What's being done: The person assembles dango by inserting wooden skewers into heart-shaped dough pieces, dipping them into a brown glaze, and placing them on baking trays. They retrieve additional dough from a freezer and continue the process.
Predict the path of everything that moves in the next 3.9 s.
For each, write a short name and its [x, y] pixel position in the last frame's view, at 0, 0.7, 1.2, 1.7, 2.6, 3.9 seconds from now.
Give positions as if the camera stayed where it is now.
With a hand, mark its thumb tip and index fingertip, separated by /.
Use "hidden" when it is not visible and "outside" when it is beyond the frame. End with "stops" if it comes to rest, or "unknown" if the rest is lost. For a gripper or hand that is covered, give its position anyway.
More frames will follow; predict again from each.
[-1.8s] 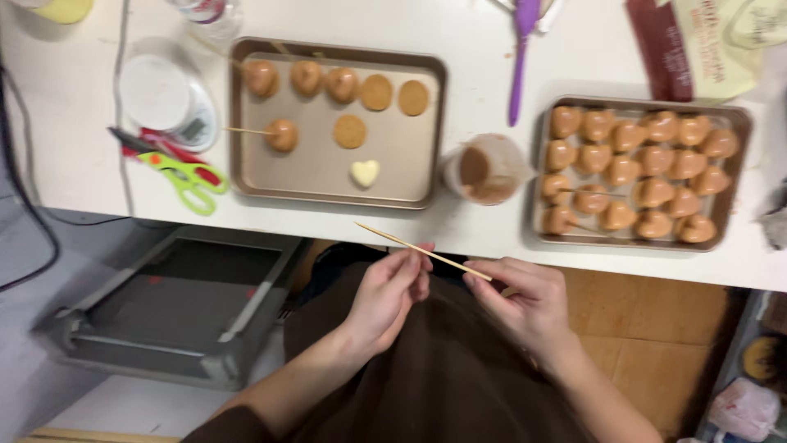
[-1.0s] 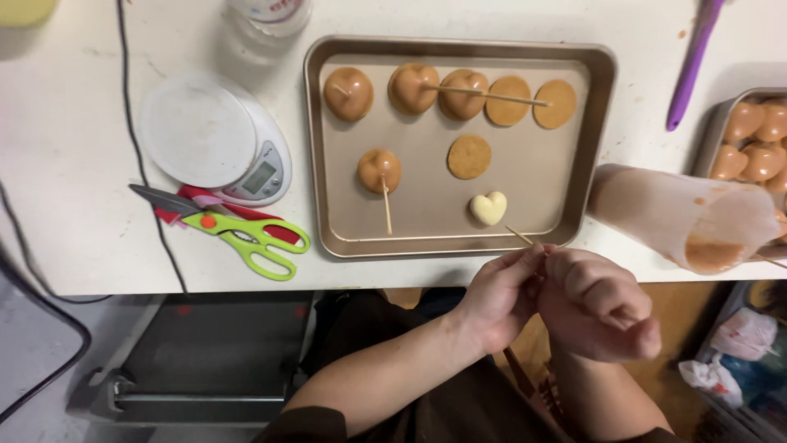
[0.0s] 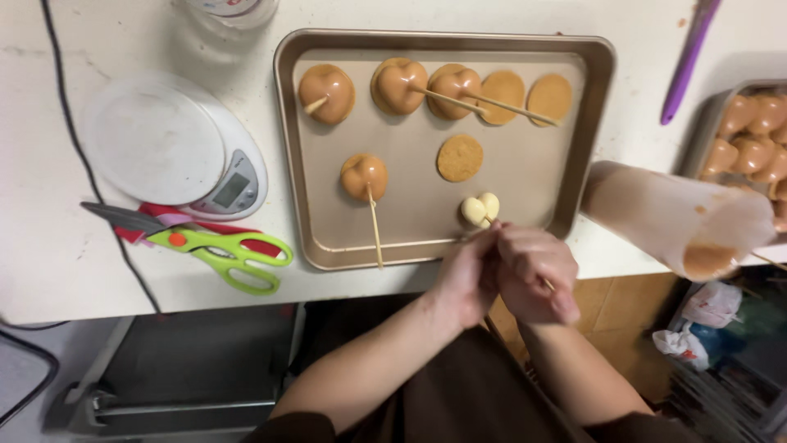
wooden skewer: [514, 246] outside [644, 242] [613, 225] [773, 241] [617, 226]
heart-shaped dough piece: [481, 209] [775, 353] [614, 225] [638, 224] [691, 221] hidden
left hand: [491, 223]/[505, 230] outside [405, 331]/[433, 309] [412, 331]/[436, 308] [456, 317]/[471, 301] [457, 329]/[450, 291]
right hand: [561, 289]/[539, 278] outside [654, 258]/[647, 250] [636, 249]/[616, 237] outside [628, 254]/[614, 248]

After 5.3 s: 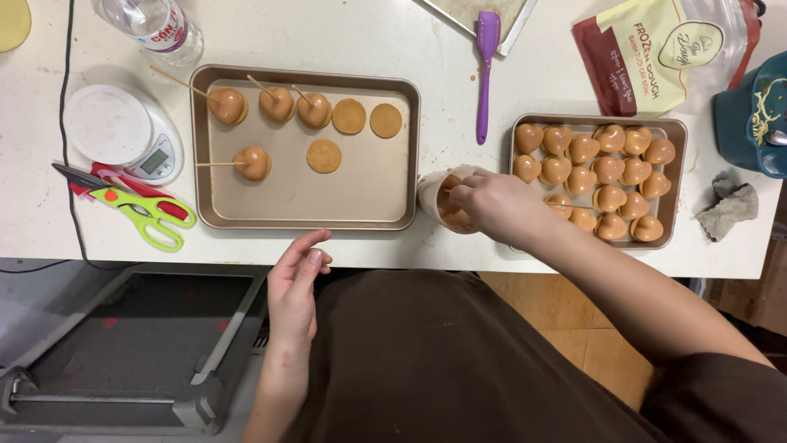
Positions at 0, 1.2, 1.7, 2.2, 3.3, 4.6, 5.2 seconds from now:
wooden skewer: [455, 193] [513, 190] [512, 191] [512, 193] [540, 197] [540, 183] [603, 194]
heart-shaped dough piece: hidden [467, 192] [466, 191] [464, 190] [486, 199] [477, 217] [500, 210]
left hand: [315, 253]/[322, 233] [316, 250]/[323, 230] [312, 258]/[319, 238] [315, 256]/[322, 237] [329, 256]/[334, 236] [340, 242]/[349, 225] [335, 242]/[344, 223]
right hand: [466, 209]/[458, 201] [521, 190]/[521, 193] [466, 207]/[459, 204] [519, 195]/[519, 196] [548, 189]/[548, 198] [545, 156]/[541, 186] [630, 170]/[606, 194]

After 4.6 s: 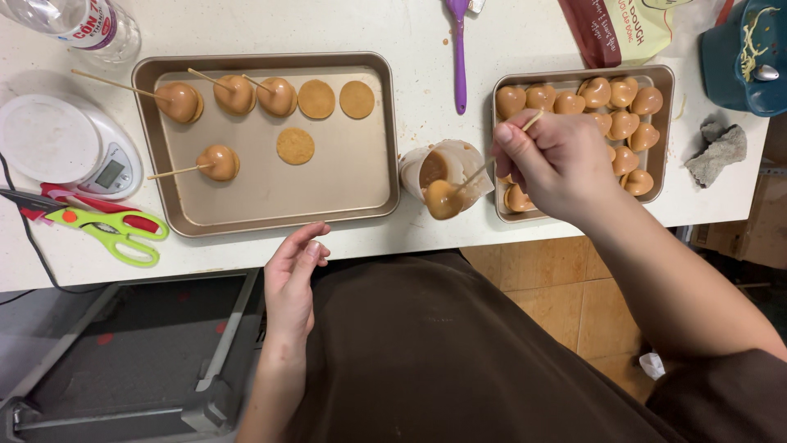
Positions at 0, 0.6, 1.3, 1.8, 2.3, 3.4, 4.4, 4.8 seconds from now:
wooden skewer: [498, 155] [559, 156] [493, 164] [460, 167] [523, 164] [479, 173] [494, 178] [528, 176]
heart-shaped dough piece: [443, 199] [463, 188] [445, 175] [435, 168] [454, 173] [444, 175] [450, 178] [455, 184]
left hand: [314, 246]/[321, 227] [310, 247]/[317, 226] [301, 249]/[307, 229] [296, 251]/[302, 231] [302, 244]/[308, 225] [314, 244]/[320, 226] [305, 251]/[312, 233] [317, 233]/[324, 216]
right hand: [498, 127]/[500, 159] [580, 128]/[562, 156] [450, 193]/[443, 190] [465, 172]/[465, 169] [535, 156]/[530, 165] [487, 175]/[484, 175] [503, 179]/[502, 180] [547, 163]/[539, 175]

